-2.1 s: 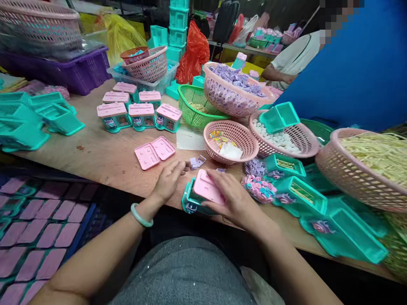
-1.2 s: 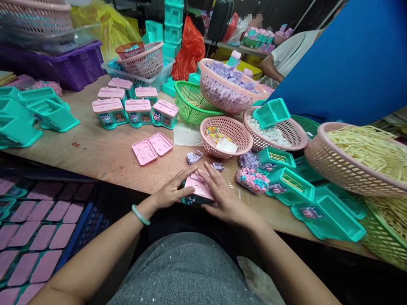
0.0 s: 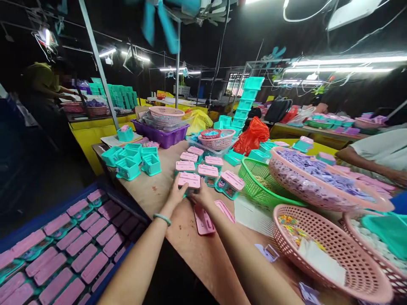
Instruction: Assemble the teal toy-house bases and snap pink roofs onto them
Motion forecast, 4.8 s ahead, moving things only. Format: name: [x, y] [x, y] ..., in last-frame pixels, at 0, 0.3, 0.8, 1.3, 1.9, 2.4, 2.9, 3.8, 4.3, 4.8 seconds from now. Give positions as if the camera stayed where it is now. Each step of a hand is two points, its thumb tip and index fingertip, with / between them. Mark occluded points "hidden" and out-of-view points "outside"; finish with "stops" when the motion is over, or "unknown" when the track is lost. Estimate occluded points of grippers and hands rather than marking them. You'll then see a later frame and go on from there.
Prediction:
teal toy-house base: [151, 164] [152, 157] [224, 238] [259, 291] [217, 265] [232, 270] [263, 293] [265, 300] outside outside
purple toy door: [265, 252] [265, 252] [265, 252] [265, 252] [281, 284] outside outside outside outside outside
left hand: [188, 179]/[182, 171] [164, 166]/[165, 163] [258, 265]/[262, 260] [268, 264]/[259, 253] [230, 245]/[224, 240] [237, 253]/[232, 247] [289, 300]/[266, 273] outside/[269, 276] outside/[273, 288] outside/[273, 288]
right hand: [191, 193]/[193, 175] [210, 206]/[212, 193] [227, 270]/[262, 238] outside/[291, 277] [256, 255]/[255, 252] outside outside outside outside outside

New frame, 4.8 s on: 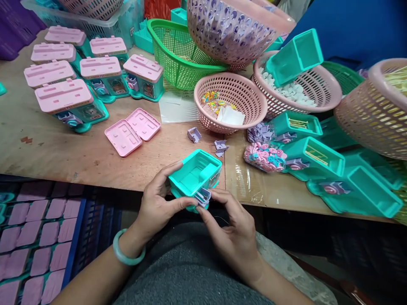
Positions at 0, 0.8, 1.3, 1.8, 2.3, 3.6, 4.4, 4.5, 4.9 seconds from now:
teal toy-house base: [196, 176] [197, 180] [190, 175] [211, 181] [231, 175] [181, 167] [175, 167] [176, 167] [190, 170]
purple toy door: [202, 197] [199, 202] [187, 185] [206, 181] [229, 172] [173, 166] [166, 166] [168, 166] [198, 177]
small teal knob: hidden hidden hidden hidden hidden [213, 191] [210, 186] [209, 185] [216, 183]
left hand: [196, 201]/[182, 166] [199, 206]/[186, 167] [192, 200]/[173, 151] [204, 179]/[191, 155] [229, 161]/[212, 151] [167, 160]/[169, 159] [159, 160]/[162, 158] [161, 161]/[164, 159] [190, 172]/[174, 158]
right hand: [201, 206]/[204, 195] [202, 201]/[197, 184] [198, 187]/[197, 161] [213, 189]/[225, 161] [273, 155]/[272, 153] [213, 191]/[207, 190] [217, 185]/[207, 183] [214, 185]/[207, 187] [221, 184]/[218, 183]

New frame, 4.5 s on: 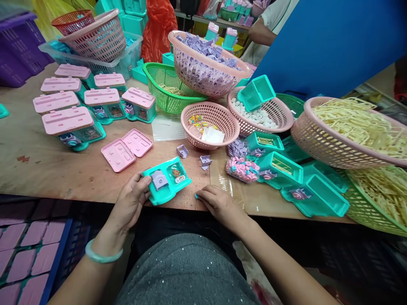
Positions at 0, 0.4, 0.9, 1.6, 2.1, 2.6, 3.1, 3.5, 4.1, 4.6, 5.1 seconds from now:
teal toy-house base: [167, 180] [179, 182] [184, 184] [201, 180] [202, 184] stops
purple toy door: [159, 180] [185, 188] [192, 191] [199, 196] stops
small printed sticker sheet: hidden hidden hidden hidden hidden [186, 107] [176, 119] [226, 114] [187, 99] [161, 101] [170, 96]
small bag of colourful parts: hidden hidden hidden hidden hidden [202, 106] [198, 117] [235, 122] [196, 102] [164, 99] [182, 103]
cream plastic parts frame: hidden hidden hidden hidden hidden hidden hidden hidden hidden [160, 92] [189, 92]
left hand: [153, 175]/[156, 173] [177, 184]/[165, 173] [187, 188]/[171, 175] [192, 197]/[195, 165] [207, 124]/[206, 117] [199, 98]/[193, 103] [188, 113]/[182, 115] [236, 119]/[232, 122] [200, 101]/[196, 95] [165, 96]/[162, 93] [181, 100]/[178, 95]
right hand: [201, 196]/[195, 198] [203, 193]/[200, 193] [202, 195]/[197, 194] [225, 181]/[227, 171] [205, 126]/[208, 123] [206, 118]/[200, 119] [198, 119]/[199, 120] [232, 119]/[234, 121] [200, 98]/[192, 97] [156, 94]/[160, 93] [200, 79]/[198, 91]

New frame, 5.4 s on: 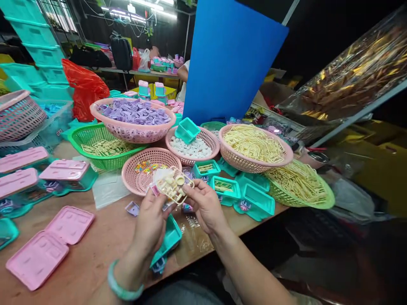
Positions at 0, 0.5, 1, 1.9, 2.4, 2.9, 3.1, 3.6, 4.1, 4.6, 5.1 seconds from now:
teal toy-house base: [167, 240] [167, 240] [167, 240] [167, 240] [167, 240] [167, 240] [167, 240] [167, 240] [163, 238] [153, 261] [143, 257]
pink roof: [37, 260] [37, 260] [37, 260] [37, 260] [37, 260] [37, 260] [37, 260] [37, 260] [37, 260] [37, 260] [30, 269]
purple toy door: [159, 265] hidden hidden hidden hidden hidden hidden hidden [158, 276] [142, 303] [129, 290]
cream plastic parts frame: [173, 186] [231, 172] [242, 162] [247, 187] [273, 208] [258, 204] [240, 203] [187, 205] [158, 238] [146, 267] [141, 252]
cream plastic parts frame: hidden hidden [252, 142] [255, 189] [275, 209] [260, 205] [242, 204] [188, 206] [159, 238] [147, 267] [142, 253]
cream plastic parts frame: hidden hidden hidden hidden hidden [298, 176] [252, 194] [189, 203] [159, 236] [146, 265] [142, 251]
left hand: [169, 188]/[166, 179] [246, 167]/[233, 165] [249, 158]/[245, 154] [247, 189]/[248, 176] [283, 198]/[280, 197] [259, 198]/[261, 194] [237, 194]/[243, 191] [187, 207]/[185, 185] [158, 268]/[148, 224] [143, 281]/[140, 232] [95, 246]/[89, 237]
right hand: [184, 184]/[187, 185] [235, 175]/[235, 185] [251, 154]/[247, 148] [262, 190]/[255, 191] [280, 210]/[273, 208] [291, 174]/[284, 171] [269, 203]/[263, 188] [189, 214]/[187, 192] [164, 238]/[160, 238] [157, 283]/[143, 244] [143, 279]/[138, 233]

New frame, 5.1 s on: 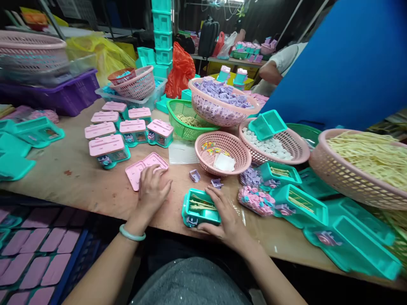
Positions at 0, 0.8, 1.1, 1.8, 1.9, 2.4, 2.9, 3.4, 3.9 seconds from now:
teal toy-house base: [201, 209] [201, 217] [194, 224] [191, 222] [186, 225] [106, 201] [141, 163] [132, 162] hidden
pink roof: [136, 175] [206, 177] [204, 197] [204, 196] [200, 200] [128, 180] [150, 153] [145, 137] [145, 137]
pink roof: [156, 163] [156, 163] [156, 163] [156, 163] [156, 163] [156, 163] [176, 177] hidden hidden
purple toy door: [191, 222] [191, 227] [188, 229] [185, 228] [177, 233] [94, 207] hidden hidden hidden
bunch of teal toy-house bases: [22, 136] [22, 136] [22, 136] [22, 136] [22, 136] [22, 136] [22, 136] [22, 136] outside
teal toy-house base: [13, 167] [13, 167] [13, 167] [13, 167] [13, 167] [13, 167] [13, 167] [13, 167] [12, 178]
left hand: [171, 182]/[168, 174] [180, 172]/[185, 176] [184, 191]/[193, 183] [191, 209]/[193, 183] [181, 206]/[186, 184] [96, 178]/[101, 169] [146, 166]/[131, 149] outside outside
right hand: [198, 223]/[205, 189] [204, 204]/[199, 176] [204, 221]/[197, 193] [204, 222]/[195, 195] [198, 220]/[191, 193] [126, 195]/[112, 168] [181, 170]/[176, 163] [37, 168]/[31, 163] [30, 157]/[1, 153]

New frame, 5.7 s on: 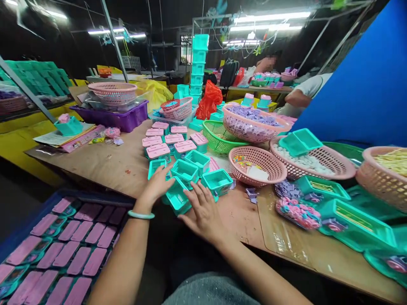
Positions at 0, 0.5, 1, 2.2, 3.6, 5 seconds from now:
teal toy-house base: [178, 196] [190, 195] [243, 235] [232, 211] [244, 211] [245, 216]
purple toy door: [252, 192] [252, 192] [252, 192] [265, 219] [254, 216] [255, 235]
left hand: [172, 179]/[174, 165] [168, 171]/[170, 168] [229, 216]/[233, 207] [226, 201]/[223, 199] [246, 212]/[233, 202] [248, 235]/[234, 206]
right hand: [189, 209]/[188, 189] [194, 210]/[200, 200] [271, 242]/[253, 212] [266, 222]/[266, 217] [254, 219]/[257, 214] [255, 241]/[256, 232]

